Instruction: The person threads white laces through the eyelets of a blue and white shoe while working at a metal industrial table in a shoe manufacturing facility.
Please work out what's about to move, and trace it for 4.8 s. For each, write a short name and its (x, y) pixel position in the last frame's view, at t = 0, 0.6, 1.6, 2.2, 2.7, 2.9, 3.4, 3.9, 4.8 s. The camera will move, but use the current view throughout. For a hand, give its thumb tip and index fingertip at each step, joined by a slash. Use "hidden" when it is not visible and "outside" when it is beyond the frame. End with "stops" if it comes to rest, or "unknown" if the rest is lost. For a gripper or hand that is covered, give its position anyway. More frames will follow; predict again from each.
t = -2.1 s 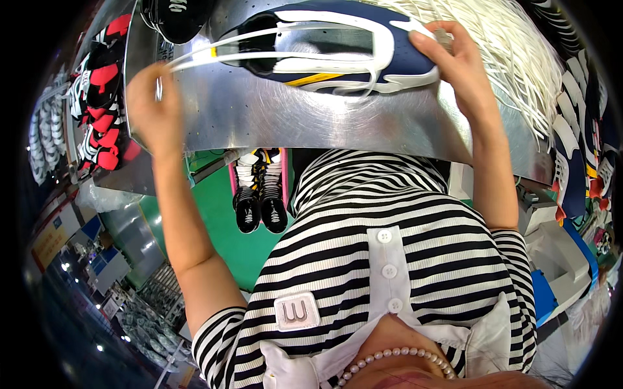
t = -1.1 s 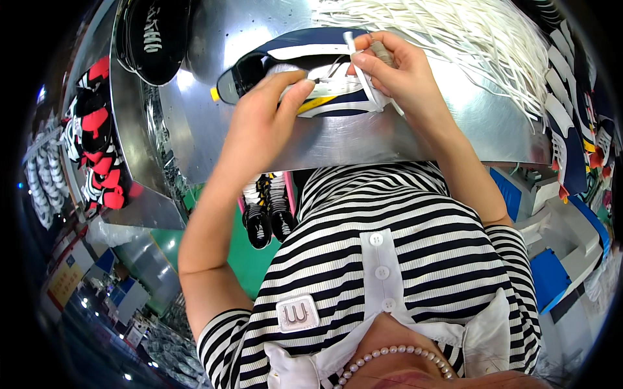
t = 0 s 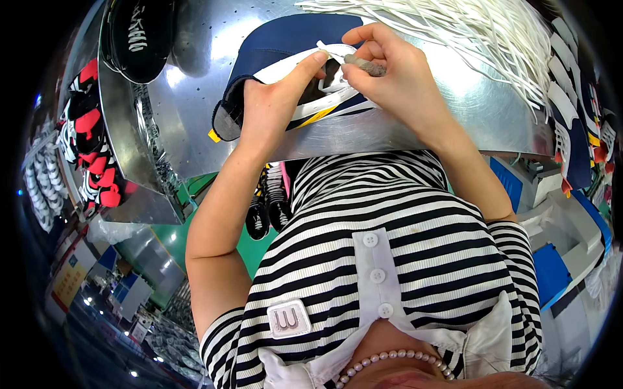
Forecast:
blue and white shoe upper: (297, 70) (299, 69) (301, 75) (308, 76) (322, 77) (304, 80) (309, 74) (312, 74) (314, 90)
white shoelace: (337, 68) (346, 89) (343, 90) (344, 83) (354, 65) (280, 69) (344, 77) (340, 77) (343, 95)
small lacing awl: (364, 65) (373, 65) hidden hidden hidden hidden (379, 90) (361, 103) (344, 80)
left hand: (322, 62)/(319, 68) (320, 64)/(314, 61) (328, 70)/(325, 67) (316, 78)/(305, 64) (181, 106)/(194, 80) (97, 219)/(83, 203) (331, 95)/(310, 82) (339, 109)/(323, 102) (335, 129)/(323, 120)
right hand: (348, 67)/(350, 44) (353, 61)/(355, 52) (325, 33)/(324, 24) (331, 26)/(334, 22) (339, 23)/(341, 21) (339, 21)/(340, 18) (365, 89)/(365, 73) (351, 105)/(360, 95) (328, 79)/(315, 65)

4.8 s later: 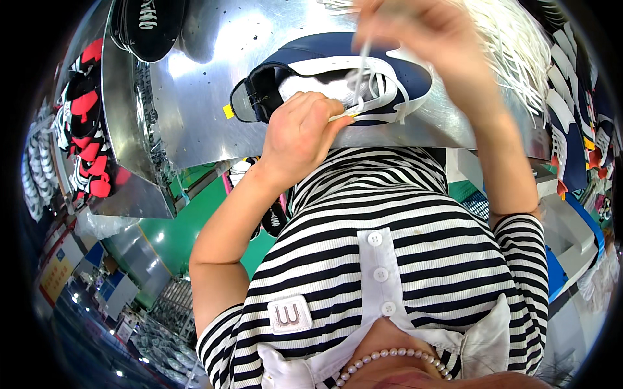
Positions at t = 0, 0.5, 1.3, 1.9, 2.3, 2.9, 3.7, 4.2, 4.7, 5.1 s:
blue and white shoe upper: (331, 78) (311, 88) (321, 76) (326, 68) (300, 27) (341, 26) (325, 47) (332, 47) (335, 46) (335, 55)
white shoelace: (364, 83) (343, 92) (349, 80) (356, 69) (324, 26) (387, 61) (363, 51) (369, 50) (377, 50) (366, 54)
small lacing awl: (362, 70) (353, 55) (363, 67) (426, 49) (415, 166) (411, 84) (398, 34) (398, 29) (395, 86) (379, 79)
left hand: (348, 120)/(339, 108) (330, 80)/(304, 63) (320, 81)/(312, 54) (342, 108)/(328, 71) (320, 41)/(303, 29) (357, 72)/(346, 58) (344, 70)/(345, 50) (356, 73)/(341, 61) (362, 77)/(341, 63) (361, 93)/(349, 81)
right hand: (351, 66)/(338, 51) (328, 62)/(324, 57) (353, 75)/(364, 61) (401, 46)/(408, 40) (407, 171)/(400, 159) (405, 77)/(356, 98) (370, 30)/(365, 23) (378, 37)/(382, 23) (387, 86)/(394, 86) (366, 79)/(377, 79)

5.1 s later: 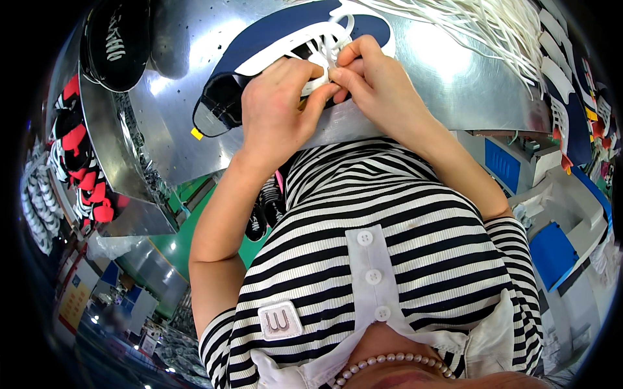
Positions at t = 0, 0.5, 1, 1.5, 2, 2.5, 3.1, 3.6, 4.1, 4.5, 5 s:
blue and white shoe upper: (297, 53) (288, 69) (300, 73) (276, 85) (276, 86) (277, 81) (289, 85) (284, 88) (277, 77) (294, 48) (285, 52)
white shoelace: (331, 47) (324, 103) (329, 83) (281, 95) (315, 81) (309, 88) (323, 86) (313, 95) (306, 86) (307, 43) (309, 36)
small lacing awl: (349, 70) (345, 68) (339, 66) (331, 63) (329, 39) (335, 41) (343, 44) (338, 43) (315, 70) (329, 109) (343, 28)
left hand: (332, 88)/(317, 78) (309, 101)/(307, 99) (328, 108)/(321, 98) (272, 65)/(253, 50) (298, 72)/(269, 53) (290, 79)/(278, 56) (300, 76)/(272, 44) (292, 96)/(272, 55) (285, 66)/(276, 42) (281, 28)/(266, 16) (292, 78)/(278, 54)
right hand: (334, 73)/(348, 70) (327, 92)/(327, 80) unknown

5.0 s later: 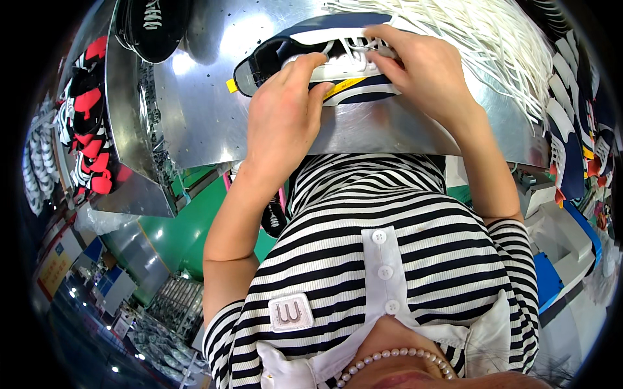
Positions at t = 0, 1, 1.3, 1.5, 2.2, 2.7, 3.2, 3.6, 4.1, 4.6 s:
blue and white shoe upper: (326, 60) (333, 57) (338, 55) (338, 53) (342, 70) (332, 87) (315, 93) (168, 33) (165, 30) (171, 32)
white shoelace: (350, 51) (356, 54) (364, 53) (363, 52) (363, 75) (355, 88) (349, 86) (244, 45) (149, 32) (155, 34)
small lacing awl: (382, 50) (386, 72) (380, 90) (377, 89) (385, 100) (403, 64) (403, 78) (428, 27) outside (427, 70)
left hand: (329, 85)/(320, 61) (349, 80)/(334, 63) (351, 81)/(336, 63) (349, 88)/(342, 71) (342, 96)/(344, 74) (326, 127)/(311, 117) (280, 128)/(273, 111) outside/(188, 12) outside outside
right hand: (377, 51)/(370, 33) (362, 73)/(371, 67) (376, 91)/(382, 90) (369, 88)/(377, 87) (376, 101)/(387, 94) (385, 61)/(393, 55) (385, 71)/(387, 65) (407, 21)/(409, 17) outside (395, 90)/(386, 80)

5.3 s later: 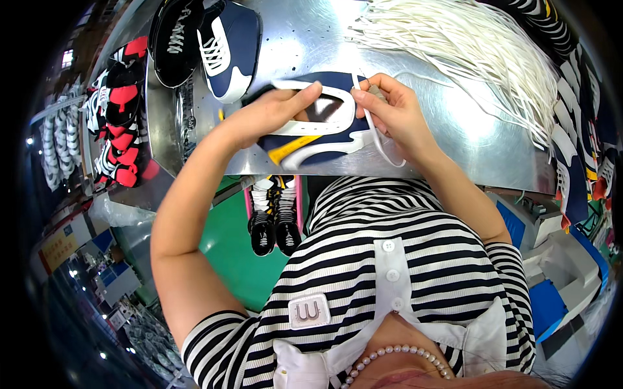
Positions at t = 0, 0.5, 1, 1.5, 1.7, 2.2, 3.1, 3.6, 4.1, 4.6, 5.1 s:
small lacing awl: (376, 93) (402, 101) (401, 104) (398, 108) (399, 109) (395, 113) (408, 78) (421, 72) (444, 197) (393, 61) (409, 111)
blue and white shoe upper: (311, 119) (342, 87) (335, 80) (345, 77) (343, 78) (340, 82) (325, 94) (316, 93) (287, 63) (349, 94) (352, 90)
white shoelace: (370, 122) (378, 94) (390, 120) (375, 101) (377, 102) (370, 104) (375, 132) (360, 105) (373, 119) (373, 91) (372, 79)
left hand: (321, 91)/(309, 125) (338, 78)/(370, 87) (336, 65)/(367, 76) (343, 75)/(371, 85) (355, 80)/(362, 89) (355, 87)/(356, 96) (342, 91)/(352, 95) (343, 116)/(337, 102) (279, 62)/(271, 47) (363, 108)/(352, 94) (365, 85)/(348, 89)
right hand: (355, 92)/(355, 97) (375, 99)/(373, 100) (378, 101)/(376, 105) (374, 109)/(376, 110) (372, 107)/(375, 112) (376, 113)/(382, 106) (401, 87)/(405, 68) (395, 73)/(398, 70) (431, 201)/(432, 196) (372, 73)/(374, 71) (390, 109)/(394, 107)

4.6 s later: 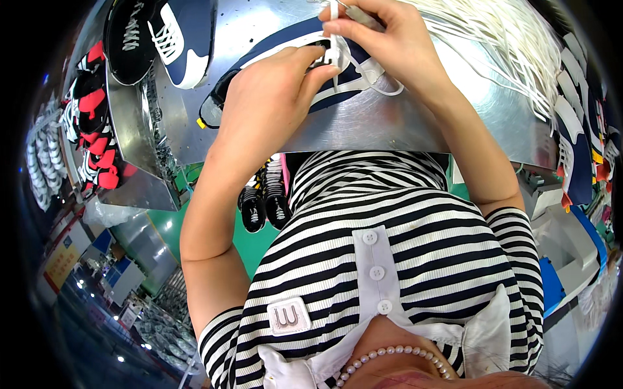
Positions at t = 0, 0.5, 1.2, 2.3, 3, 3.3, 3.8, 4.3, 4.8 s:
small lacing awl: (362, 17) (387, 73) (385, 91) (416, 34) (471, 51) (418, 37) (379, 50) (406, 64) (404, 63)
blue and white shoe upper: (307, 60) (313, 54) (295, 61) (296, 53) (344, 44) (337, 43) (321, 57) (327, 59) (326, 58)
white shoelace: (341, 53) (340, 40) (339, 57) (349, 100) (361, 59) (386, 53) (366, 83) (379, 82) (378, 82)
left hand: (329, 74)/(317, 59) (332, 47)/(313, 54) (309, 90)/(325, 74) (256, 61)/(255, 54) (326, 29)/(322, 22) (331, 55)/(324, 43) (352, 51)/(349, 63) (354, 59)/(348, 64) (353, 60)/(347, 67)
right hand: (337, 32)/(340, 30) (363, 73)/(369, 70) (375, 90)/(380, 79) (376, 41)/(395, 24) (439, 41)/(437, 26) (387, 39)/(382, 34) (359, 55)/(370, 32) (385, 58)/(386, 58) (385, 59)/(381, 57)

